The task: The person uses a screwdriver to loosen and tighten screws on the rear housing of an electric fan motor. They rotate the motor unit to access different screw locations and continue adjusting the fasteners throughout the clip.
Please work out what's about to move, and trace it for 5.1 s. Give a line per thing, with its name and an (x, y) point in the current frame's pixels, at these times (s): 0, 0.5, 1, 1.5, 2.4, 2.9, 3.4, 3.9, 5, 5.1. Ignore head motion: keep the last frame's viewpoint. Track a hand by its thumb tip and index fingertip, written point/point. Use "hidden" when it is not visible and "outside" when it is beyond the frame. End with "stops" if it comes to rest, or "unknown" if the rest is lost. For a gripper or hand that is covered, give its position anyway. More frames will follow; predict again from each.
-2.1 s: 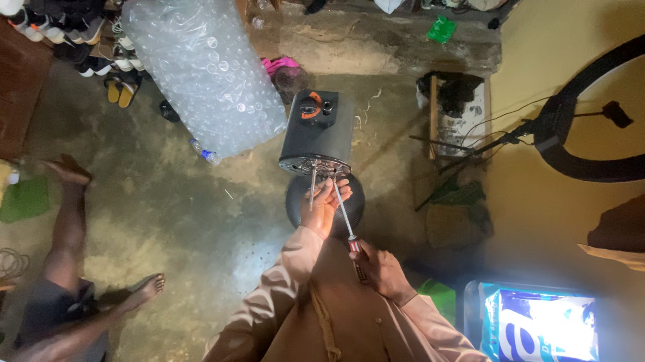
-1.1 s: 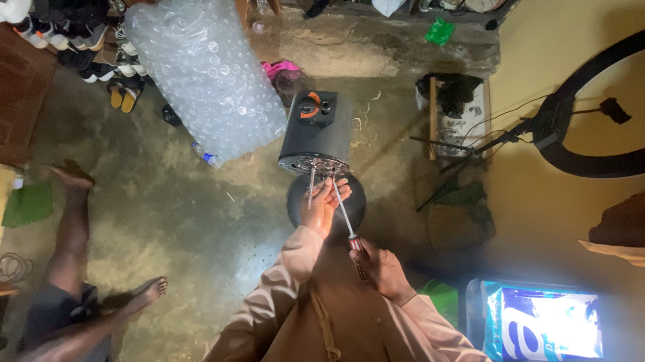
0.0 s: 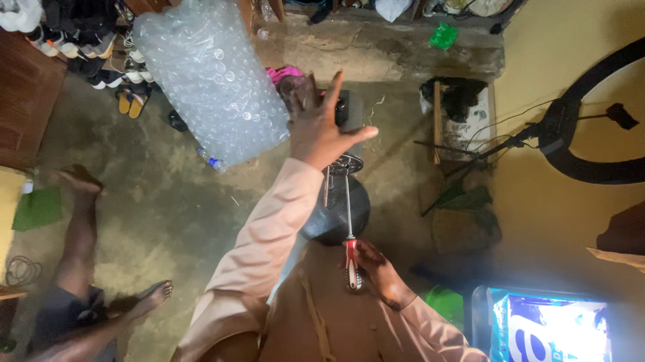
left hand: (372, 135)/(336, 72) (357, 140)/(338, 86) (358, 140)/(336, 86) (360, 145)/(335, 82) (358, 143)/(333, 83) (358, 144)/(331, 82) (357, 147)/(333, 86) (359, 148)/(336, 86) (300, 144)/(302, 127) (306, 143)/(308, 130)

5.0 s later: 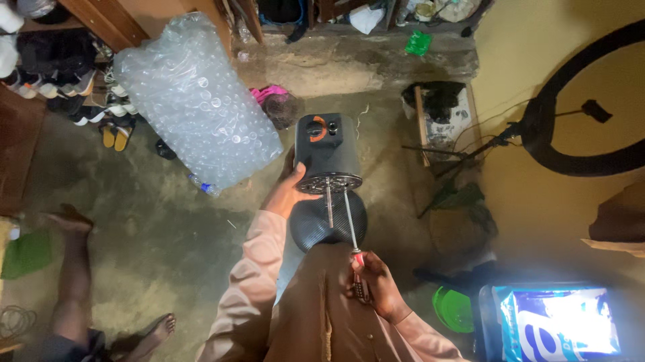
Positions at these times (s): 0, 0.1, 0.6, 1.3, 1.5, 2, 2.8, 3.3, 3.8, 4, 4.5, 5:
left hand: (299, 167)/(298, 149) (305, 166)/(304, 152) (298, 161)/(305, 153) (348, 207)/(356, 210) (348, 208)/(354, 210) (349, 203)/(358, 209) (348, 203)/(354, 207) (333, 209)/(336, 205) (330, 207)/(337, 203) (334, 211)/(336, 208) (338, 209)/(342, 198) (321, 202)/(338, 207)
right hand: (355, 263)/(351, 259) (357, 260)/(350, 260) (357, 261)/(356, 262) (352, 268)/(347, 261) (353, 267)/(345, 260) (362, 263)/(349, 263) (350, 264)/(351, 259) (356, 260)/(351, 263) (361, 255)/(350, 259) (362, 256)/(347, 260) (356, 257)/(351, 261) (371, 247)/(354, 261)

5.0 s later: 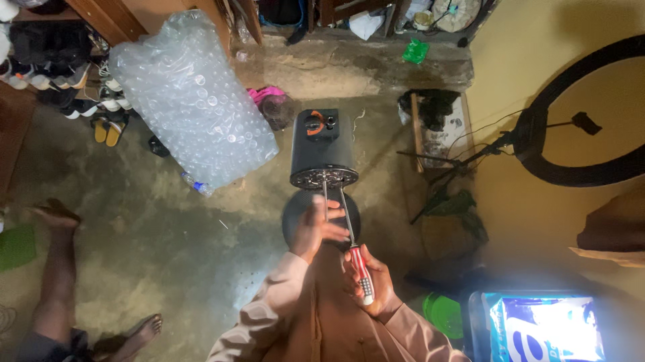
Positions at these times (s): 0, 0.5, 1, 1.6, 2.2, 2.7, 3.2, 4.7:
left hand: (318, 203)/(334, 208) (344, 214)/(349, 220) (333, 208)/(331, 213) (329, 200)/(341, 214) (327, 208)/(342, 207) (333, 203)/(349, 218) (340, 219)/(353, 222) (341, 208)/(353, 208)
right hand: (366, 248)/(350, 261) (358, 256)/(350, 258) (342, 258)/(349, 258) (354, 254)/(337, 254) (356, 261)/(347, 260) (368, 249)/(345, 253) (361, 250)/(347, 256) (344, 250)/(340, 259)

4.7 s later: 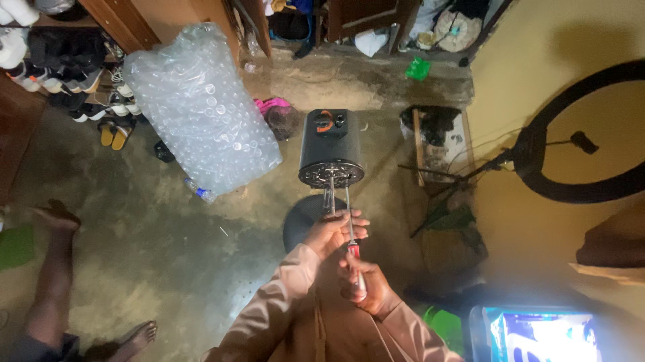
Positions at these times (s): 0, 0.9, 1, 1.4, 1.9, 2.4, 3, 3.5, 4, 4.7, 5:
red-handled screwdriver: (352, 241) (353, 241) (352, 241) (352, 238) (350, 244) (345, 243) (351, 251) (354, 254) (356, 255) (358, 251) (363, 251)
dark grey fan motor unit with orange dial: (331, 148) (328, 148) (328, 148) (328, 145) (330, 150) (328, 148) (335, 157) stops
left hand: (345, 215)/(357, 215) (347, 212)/(353, 211) (348, 213)/(354, 212) (345, 208)/(353, 209) (346, 209)/(353, 212) (344, 207)/(348, 210) (351, 215)/(353, 201) (354, 217)/(354, 203) (353, 215)/(354, 205) (347, 210)/(350, 202) (326, 221)/(339, 217)
right hand: (348, 255)/(343, 265) (347, 257)/(345, 264) (345, 260)/(356, 254) (343, 262)/(344, 256) (341, 267)/(345, 254) (345, 267)/(347, 258) (350, 276)/(352, 252) (354, 277)/(356, 253) (354, 277)/(354, 253) (357, 275)/(361, 255) (364, 267)/(365, 271)

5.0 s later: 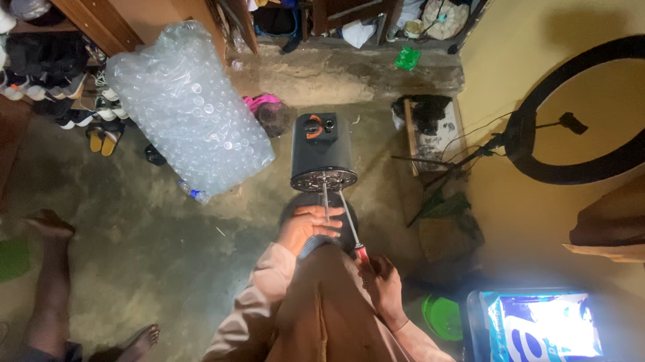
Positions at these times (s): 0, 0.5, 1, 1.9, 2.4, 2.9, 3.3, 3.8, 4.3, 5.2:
left hand: (319, 217)/(333, 212) (342, 207)/(342, 219) (336, 206)/(340, 199) (309, 199)/(328, 206) (349, 209)/(353, 214) (352, 211)/(353, 214) (347, 211)/(353, 215) (348, 216)/(351, 217) (346, 210)/(351, 211) (344, 203)/(351, 204)
right hand: (360, 261)/(362, 264) (370, 250)/(355, 259) (358, 251)/(355, 267) (360, 253)/(356, 256) (347, 266)/(359, 249) (345, 265)/(353, 252) (350, 274)/(349, 258) (347, 266)/(355, 257) (349, 262)/(357, 254) (351, 255)/(351, 255)

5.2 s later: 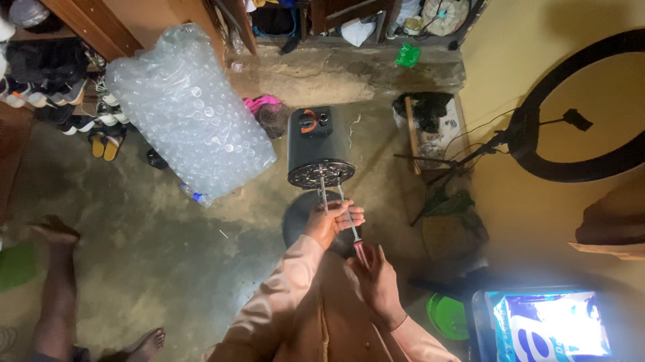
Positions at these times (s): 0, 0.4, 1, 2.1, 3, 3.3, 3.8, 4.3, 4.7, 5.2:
left hand: (344, 203)/(351, 204) (341, 200)/(349, 202) (341, 200)/(349, 200) (327, 190)/(330, 201) (329, 193)/(339, 199) (329, 193)/(340, 195) (327, 189)/(336, 190) (327, 189)/(328, 202) (329, 186)/(327, 203) (326, 203)/(326, 202)
right hand: (351, 255)/(352, 255) (353, 257)/(348, 258) (350, 260)/(352, 251) (360, 247)/(347, 253) (363, 238)/(342, 243) (352, 268)/(365, 244) (358, 254)/(358, 251) (358, 254)/(357, 244) (351, 259)/(363, 244) (360, 260)/(357, 249)

